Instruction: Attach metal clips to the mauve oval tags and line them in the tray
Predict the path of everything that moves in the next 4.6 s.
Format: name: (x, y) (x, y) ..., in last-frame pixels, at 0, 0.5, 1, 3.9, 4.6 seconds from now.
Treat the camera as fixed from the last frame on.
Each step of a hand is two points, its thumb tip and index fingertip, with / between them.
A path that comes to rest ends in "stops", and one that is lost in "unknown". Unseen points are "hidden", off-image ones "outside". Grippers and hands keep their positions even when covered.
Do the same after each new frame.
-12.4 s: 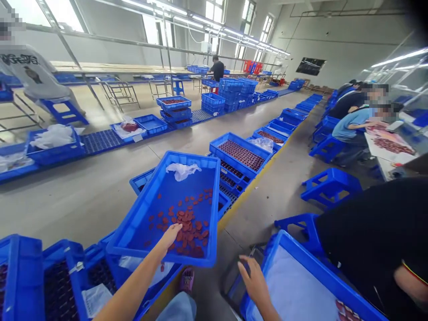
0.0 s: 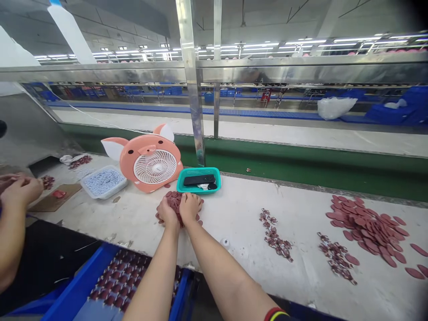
handful of mauve oval tags: (176, 204) (179, 215) stops
handful of mauve oval tags: hidden hidden hidden (163, 263) (201, 204)
right hand: (184, 195)/(188, 192) (192, 206)/(198, 201) outside (163, 249)/(161, 250) (205, 199)/(204, 197)

